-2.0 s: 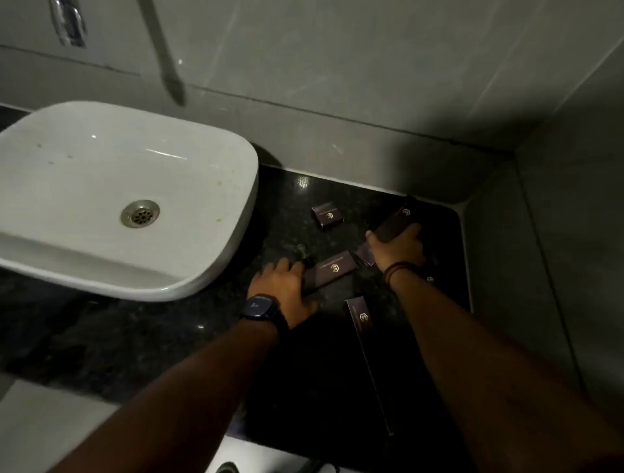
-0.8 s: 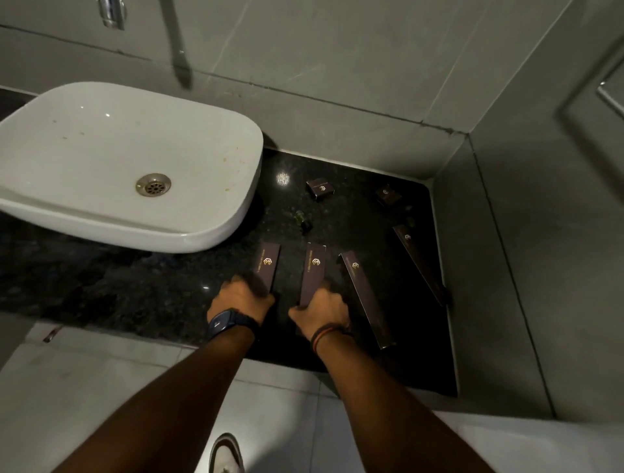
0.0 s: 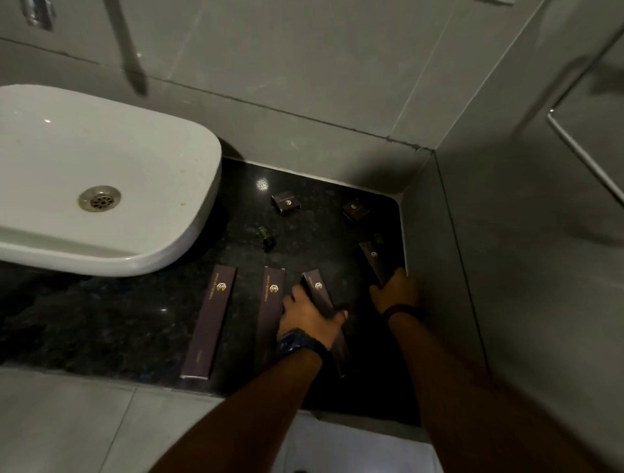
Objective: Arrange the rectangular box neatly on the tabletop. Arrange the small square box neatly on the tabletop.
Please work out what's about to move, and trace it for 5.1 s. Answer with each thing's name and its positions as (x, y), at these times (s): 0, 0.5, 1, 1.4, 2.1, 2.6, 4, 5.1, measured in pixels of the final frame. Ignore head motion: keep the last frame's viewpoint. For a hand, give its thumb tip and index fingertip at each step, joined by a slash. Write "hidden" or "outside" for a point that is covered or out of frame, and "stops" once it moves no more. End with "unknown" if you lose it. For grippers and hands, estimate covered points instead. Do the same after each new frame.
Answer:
slim long brown box: (328, 317) (320, 319) (322, 325) (323, 343) stops
slim long brown box: (384, 282) (368, 304) (362, 330) stops
small square brown box: (286, 203) (286, 203) (286, 203) (286, 203) (286, 203) (286, 203) (268, 218) (264, 229)
small square brown box: (355, 211) (355, 211) (355, 211) (355, 211) (355, 211) (355, 211) (315, 220) (292, 231)
small yellow-green bottle: (265, 237) (265, 237) (265, 237) (265, 237) (296, 228) (345, 253) hidden (357, 240)
small green bottle: (378, 239) (378, 239) (378, 239) (378, 239) (373, 238) (373, 259) hidden hidden
left hand: (347, 313)/(307, 293) (338, 320)/(313, 305) (344, 326)/(319, 314) (293, 260)/(271, 251) (300, 235)/(297, 225) (349, 256)/(345, 254) (284, 232)/(265, 201) (263, 242)/(259, 204)
right hand: (373, 287)/(393, 281) (356, 314)/(378, 305) (344, 329)/(378, 322) (375, 272)/(393, 264) (372, 243)/(375, 233) (364, 265)/(369, 250) (306, 230)/(311, 217) (281, 242)/(295, 218)

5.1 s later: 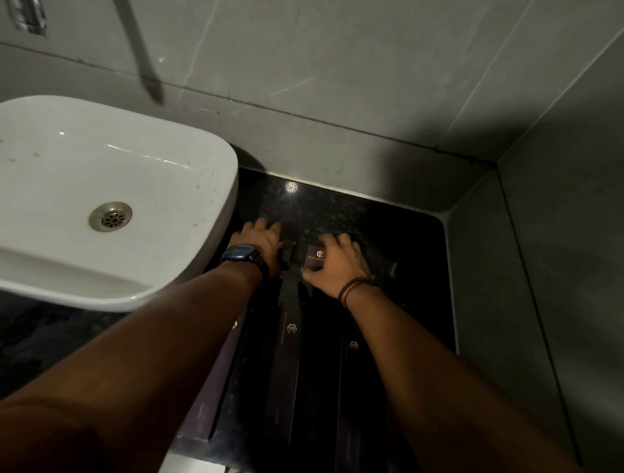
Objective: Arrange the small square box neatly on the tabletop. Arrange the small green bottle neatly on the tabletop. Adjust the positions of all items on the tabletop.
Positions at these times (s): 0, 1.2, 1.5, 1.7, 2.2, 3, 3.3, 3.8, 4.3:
slim long brown box: (351, 400) (351, 400) (351, 400) (351, 400) (351, 400) (351, 400) (351, 400) (359, 385) (361, 416)
slim long brown box: (403, 401) (403, 401) (403, 401) (403, 401) (403, 401) (403, 401) (403, 401) (411, 415) (415, 414)
small yellow-green bottle: (392, 271) (392, 271) (392, 271) (392, 271) (386, 274) (377, 280) (379, 289) stops
small green bottle: hidden hidden (413, 309) (415, 304) (415, 290) (401, 285) (406, 293) stops
left hand: (282, 270)/(279, 225) (286, 348)/(256, 313) (359, 319)/(344, 289) (388, 287)/(375, 272) (400, 265)/(388, 258) (377, 297)/(376, 275) (381, 322)/(358, 287) (372, 401)/(349, 364) (360, 378)/(328, 344)
right hand: (303, 272)/(320, 242) (319, 318)/(348, 301) (414, 319)/(435, 312) (403, 308)/(427, 296) (408, 289)/(409, 292) (391, 292)/(400, 281) (404, 316)/(433, 297) (383, 415)/(410, 388) (386, 374)/(424, 364)

